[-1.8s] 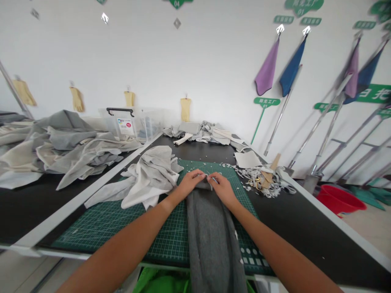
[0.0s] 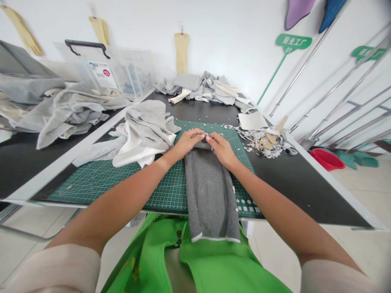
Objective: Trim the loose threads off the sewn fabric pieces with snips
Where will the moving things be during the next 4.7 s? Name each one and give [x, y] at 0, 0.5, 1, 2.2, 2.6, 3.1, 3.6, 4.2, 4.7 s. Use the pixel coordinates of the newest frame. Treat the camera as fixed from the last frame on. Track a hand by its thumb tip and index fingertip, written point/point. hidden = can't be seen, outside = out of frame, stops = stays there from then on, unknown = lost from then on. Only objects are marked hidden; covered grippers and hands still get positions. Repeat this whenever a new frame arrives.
blue-handled thread snips: hidden hidden [211, 139] [222, 136] [225, 140] [225, 139] [230, 140] [227, 139] [224, 139]
left hand: [205, 136]/[207, 136] [204, 136]/[206, 137] [204, 136]/[207, 138] [205, 135]/[207, 138] [202, 132]/[204, 134] [198, 131]/[200, 133] [188, 129]/[189, 131] stops
right hand: [209, 137]/[209, 144] [208, 138]/[208, 144] [208, 138]/[208, 144] [216, 134]/[216, 138] [223, 141]/[228, 139] [223, 141]/[228, 138] [229, 142]/[232, 141] [233, 139]/[234, 145] [221, 140]/[226, 140]

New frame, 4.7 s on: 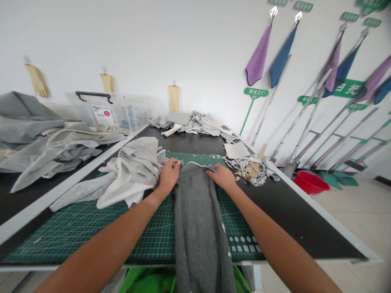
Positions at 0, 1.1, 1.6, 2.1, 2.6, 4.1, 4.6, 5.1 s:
dark gray fabric piece with white edging: [199, 224] [201, 223] [200, 223] [199, 222] [200, 220] [210, 213] [199, 207] [197, 202]
blue-handled thread snips: [212, 169] [221, 168] hidden hidden hidden hidden hidden hidden
left hand: [179, 163]/[180, 164] [178, 162]/[180, 164] [178, 162]/[179, 163] [176, 161]/[177, 163] [176, 161]/[177, 163] [192, 199]/[192, 195] [174, 203]/[181, 198] [165, 187]/[174, 185]
right hand: [209, 171]/[214, 170] [219, 170]/[221, 174] [216, 165]/[226, 170] [222, 171]/[229, 173] [223, 161]/[233, 166] [234, 165]/[236, 171] [242, 173]/[247, 180] unknown

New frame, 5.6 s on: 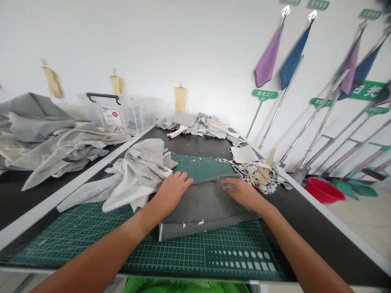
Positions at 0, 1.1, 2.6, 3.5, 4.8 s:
dark gray fabric piece with white edging: [206, 205] [215, 210] stops
blue-handled thread snips: [229, 186] [222, 182] [200, 178] stops
left hand: [181, 185]/[190, 185] [182, 180]/[192, 174] [191, 174]/[191, 176] [192, 174]/[191, 174] [192, 175]/[190, 179]
right hand: [226, 186]/[222, 184] [217, 183]/[213, 179] [195, 178]/[195, 177] [196, 177]/[195, 183] [195, 177]/[196, 181]

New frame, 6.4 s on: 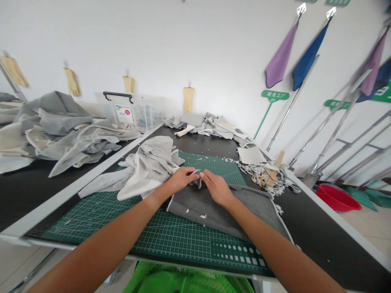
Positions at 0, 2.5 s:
dark gray fabric piece with white edging: [221, 209] [227, 199]
left hand: [201, 175]/[195, 180] [198, 190]/[197, 190]

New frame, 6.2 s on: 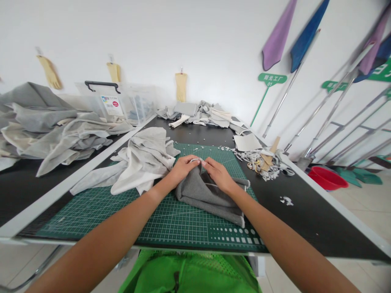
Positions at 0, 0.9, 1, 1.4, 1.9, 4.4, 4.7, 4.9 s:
dark gray fabric piece with white edging: [209, 194] [209, 194] [208, 195] [210, 194] [200, 183] [210, 180] [240, 205] [237, 208]
blue-handled thread snips: hidden hidden hidden [208, 165] [215, 166] [275, 144] [255, 147] [251, 151]
left hand: [199, 161]/[202, 163] [200, 162]/[203, 164] [200, 160]/[203, 162] [197, 154]/[199, 157] [166, 135]/[169, 136] [182, 121]/[179, 109] [241, 158]/[240, 149] [236, 160]/[233, 155]
right hand: [205, 162]/[208, 171] [206, 161]/[208, 170] [207, 159]/[207, 166] [202, 166]/[203, 170] [210, 176]/[219, 180] [263, 145]/[271, 159] [243, 146]/[237, 159] [237, 149]/[236, 165]

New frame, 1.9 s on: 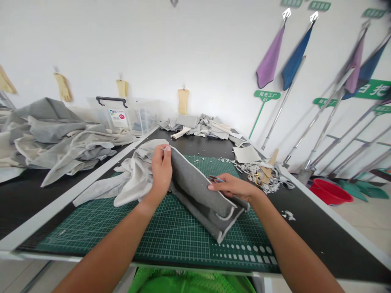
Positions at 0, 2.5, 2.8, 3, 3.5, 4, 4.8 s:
dark gray fabric piece with white edging: [202, 195] [212, 193] [241, 218] [238, 221] [238, 223] [231, 223] [240, 198]
blue-handled thread snips: [216, 179] [271, 159] [253, 162] [249, 166] [247, 168] [256, 169] [330, 139]
left hand: [170, 148]/[173, 149] [186, 137]/[183, 126] [240, 173]/[239, 163] [236, 174]/[232, 169] [225, 166]/[228, 177] [221, 175]/[226, 177] [209, 173]/[216, 175]
right hand: [211, 188]/[220, 193] [260, 160]/[269, 173] [241, 162]/[237, 173] [236, 163]/[236, 178] [232, 168]/[228, 166] [238, 166]/[236, 170] unknown

